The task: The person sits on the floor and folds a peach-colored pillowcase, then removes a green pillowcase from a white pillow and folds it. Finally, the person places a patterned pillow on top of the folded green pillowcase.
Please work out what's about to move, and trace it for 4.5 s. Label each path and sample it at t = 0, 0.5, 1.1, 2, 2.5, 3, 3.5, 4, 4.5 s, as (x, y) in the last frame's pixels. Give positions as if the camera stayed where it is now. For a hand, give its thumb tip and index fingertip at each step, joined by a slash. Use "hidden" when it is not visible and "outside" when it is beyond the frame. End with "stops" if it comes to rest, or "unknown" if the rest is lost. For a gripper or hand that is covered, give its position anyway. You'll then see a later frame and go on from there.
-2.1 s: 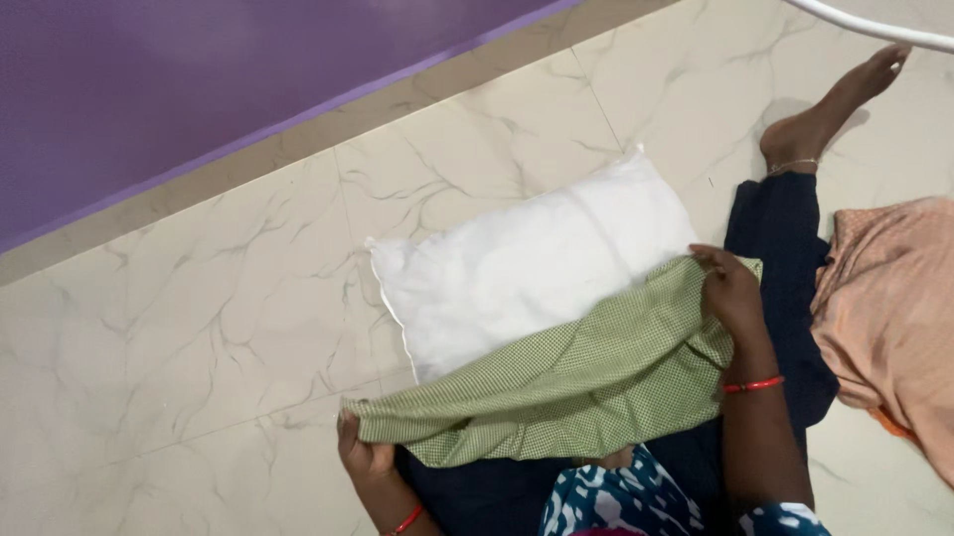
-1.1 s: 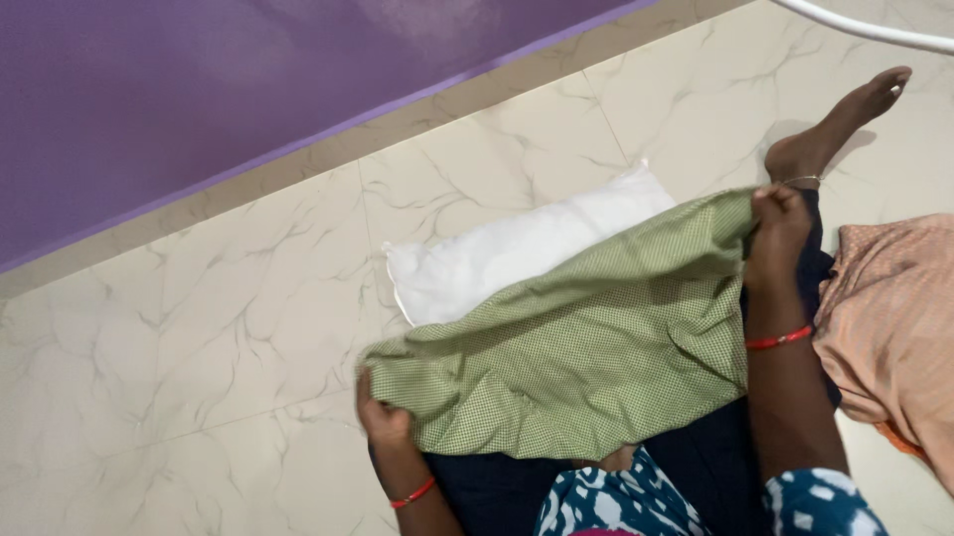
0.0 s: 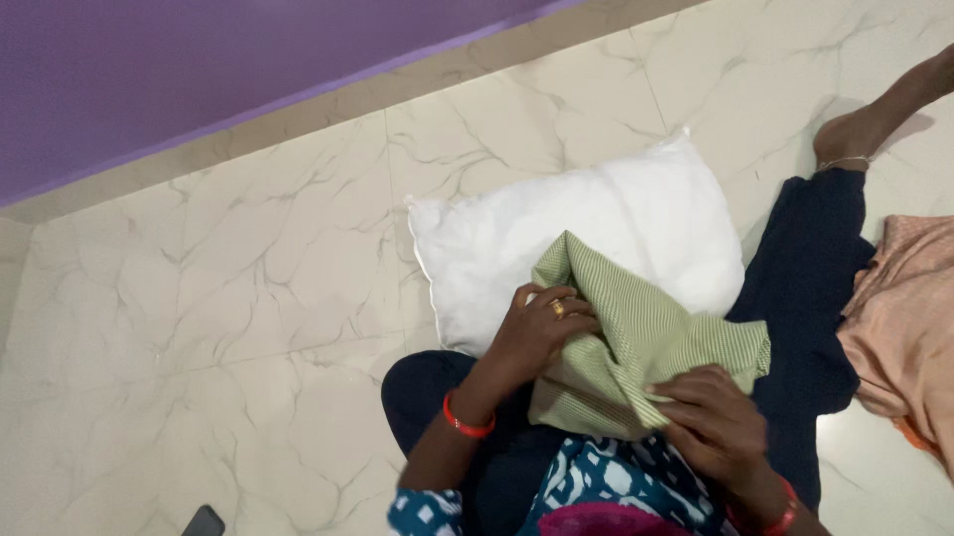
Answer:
green checked pillowcase: (634, 335) (781, 404) (715, 416) (724, 442) (707, 234) (574, 217) (561, 224) (560, 225) (560, 233)
left hand: (568, 333)/(591, 327) (614, 436)/(614, 426) (564, 532)/(559, 494) outside (489, 188)/(500, 179) (435, 260)/(394, 241) (503, 315)/(494, 325) (505, 323)/(500, 340) (494, 332)/(491, 342)
right hand: (658, 416)/(657, 404) (929, 389)/(923, 380) (897, 349)/(867, 354) (714, 266)/(706, 261) (843, 362)/(835, 341) (544, 414)/(529, 388) (681, 247)/(708, 220) (698, 222)/(698, 215) (702, 232)/(721, 224)

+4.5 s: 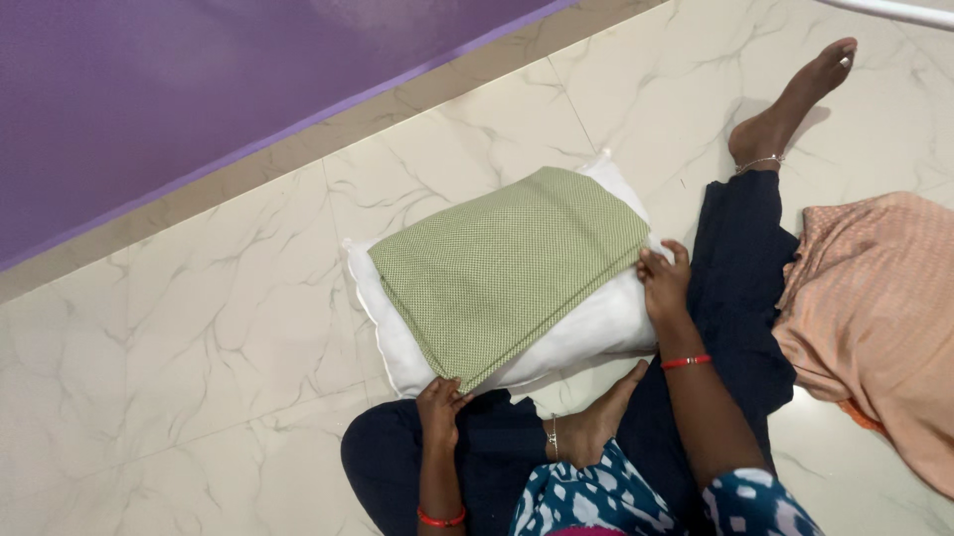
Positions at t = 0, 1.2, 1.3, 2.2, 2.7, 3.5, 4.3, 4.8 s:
green checked pillowcase: (507, 271) (508, 276) (506, 275) (534, 283) (532, 280) (604, 392) (514, 274) (519, 265)
left hand: (455, 379)/(453, 391) (445, 382)/(443, 372) (439, 386)/(440, 375) (433, 398)/(429, 394) (489, 388)/(485, 387) (409, 391)/(403, 391) (427, 364)/(419, 363) (428, 362)/(422, 370)
right hand: (645, 252)/(662, 241) (647, 234)/(644, 240) (642, 245)/(636, 249) (699, 262)/(695, 264) (701, 290)/(696, 290) (782, 317)/(775, 324) (648, 297)/(640, 301) (646, 296)/(646, 304)

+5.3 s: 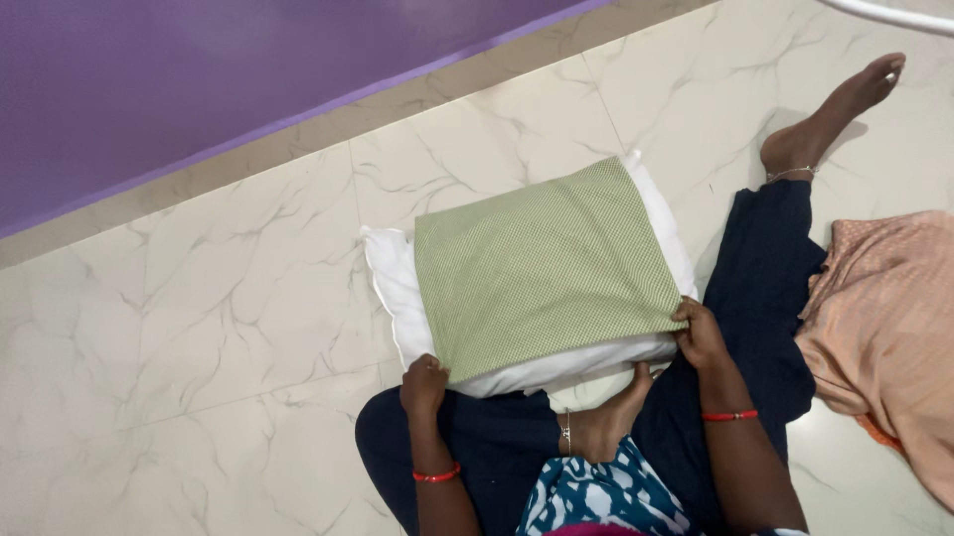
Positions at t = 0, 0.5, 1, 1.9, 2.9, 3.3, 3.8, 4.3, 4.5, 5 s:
green checked pillowcase: (544, 268) (542, 281) (544, 267) (538, 283) (550, 290) (552, 286) (542, 259) (540, 262) (544, 266) (536, 259)
left hand: (446, 369)/(436, 368) (448, 384)/(444, 377) (473, 297)/(463, 272) (470, 252)/(448, 233) (476, 278)/(456, 257) (475, 279)/(457, 259) (535, 293)/(523, 263) (518, 291)/(491, 268) (498, 302)/(452, 293) (445, 319)/(430, 327)
right hand: (674, 310)/(669, 300) (679, 321)/(671, 316) (590, 267)/(592, 246) (612, 216)/(645, 203) (671, 253)/(683, 245) (678, 253)/(690, 243) (571, 273)/(576, 243) (580, 274)/(590, 241) (602, 280)/(628, 248) (638, 284)/(664, 267)

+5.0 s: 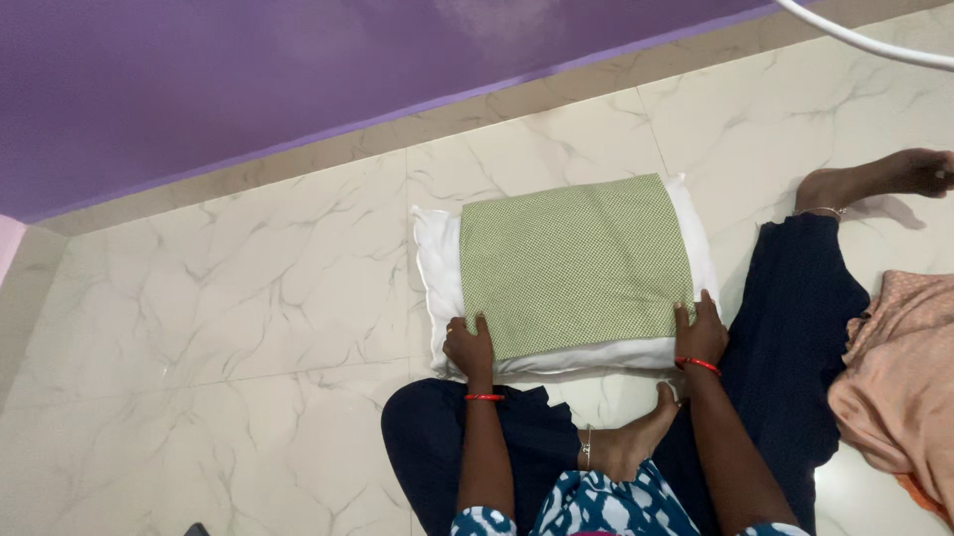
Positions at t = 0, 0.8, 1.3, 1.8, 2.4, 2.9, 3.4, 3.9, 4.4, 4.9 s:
green checked pillowcase: (575, 268) (612, 324) (585, 283) (576, 295) (585, 310) (582, 321) (582, 325) (587, 335) (580, 310) (577, 284)
left hand: (480, 316)/(464, 322) (420, 321)/(437, 299) (514, 261)/(492, 241) (482, 262)/(456, 254) (480, 301)/(455, 289) (578, 307)/(569, 263) (541, 239)/(523, 230) (513, 267)/(486, 246) (553, 321)/(519, 295) (533, 272)/(511, 243)
right hand: (676, 304)/(705, 290) (824, 275)/(790, 278) (609, 250)/(632, 221) (654, 241)/(685, 229) (711, 292)/(731, 294) (557, 281)/(573, 250) (607, 233)/(622, 221) (648, 260)/(674, 244) (609, 321)/(640, 294) (623, 265)/(643, 235)

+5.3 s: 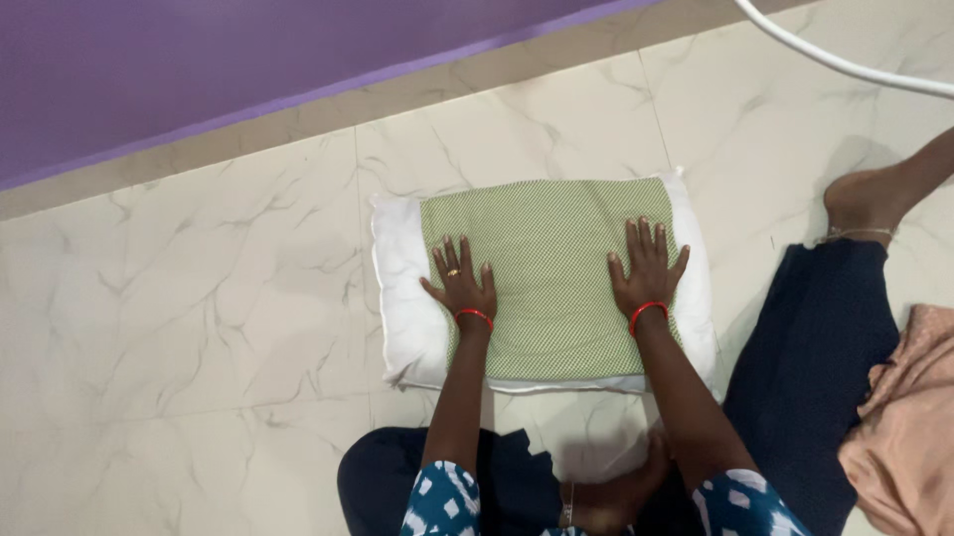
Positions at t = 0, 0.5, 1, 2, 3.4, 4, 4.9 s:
green checked pillowcase: (552, 280) (546, 285) (549, 297) (549, 262) (548, 259) (553, 245) (545, 300)
white pillow: (543, 286) (532, 303) (532, 309) (544, 269) (566, 259) (575, 247) (561, 321)
left hand: (487, 266)/(461, 238) (500, 251)/(471, 216) (567, 335)/(535, 303) (563, 304)/(540, 276) (530, 310)/(515, 280) (531, 294)/(518, 264) (433, 336)/(420, 345)
right hand: (611, 255)/(631, 221) (606, 288)/(633, 279) (591, 342)/(619, 365) (596, 287)/(619, 253) (623, 251)/(642, 219) (662, 241)/(688, 235) (654, 346)/(673, 310)

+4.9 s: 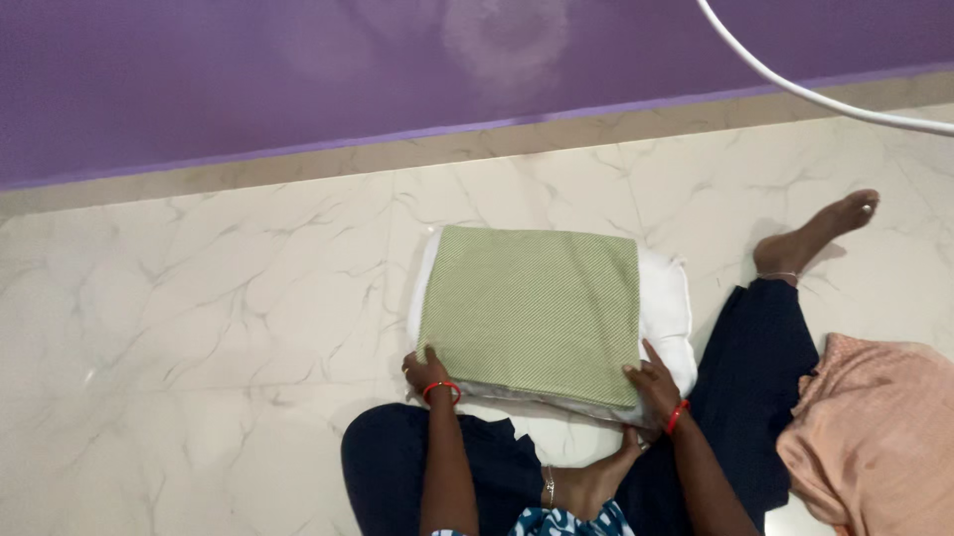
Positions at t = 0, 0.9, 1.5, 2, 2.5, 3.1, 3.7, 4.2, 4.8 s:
green checked pillowcase: (534, 316) (551, 313) (540, 317) (540, 349) (543, 358) (546, 351) (540, 333) (547, 329) (530, 328)
white pillow: (552, 323) (547, 328) (547, 328) (547, 328) (547, 328) (547, 328) (547, 328) (547, 328) (529, 329)
left hand: (428, 339)/(413, 348) (559, 299)/(541, 269) (554, 267)/(540, 240) (549, 300)/(536, 273) (540, 336)/(528, 305) (536, 364)/(524, 333) (533, 348)/(522, 317) (534, 372)/(525, 340) (563, 394)/(558, 383)
right hand: (625, 361)/(641, 335) (594, 291)/(603, 272) (593, 274)/(609, 249) (589, 304)/(602, 277) (606, 338)/(623, 312) (555, 388)/(558, 352) (545, 368)/(547, 336) (578, 355)/(593, 326) (607, 367)/(646, 354)

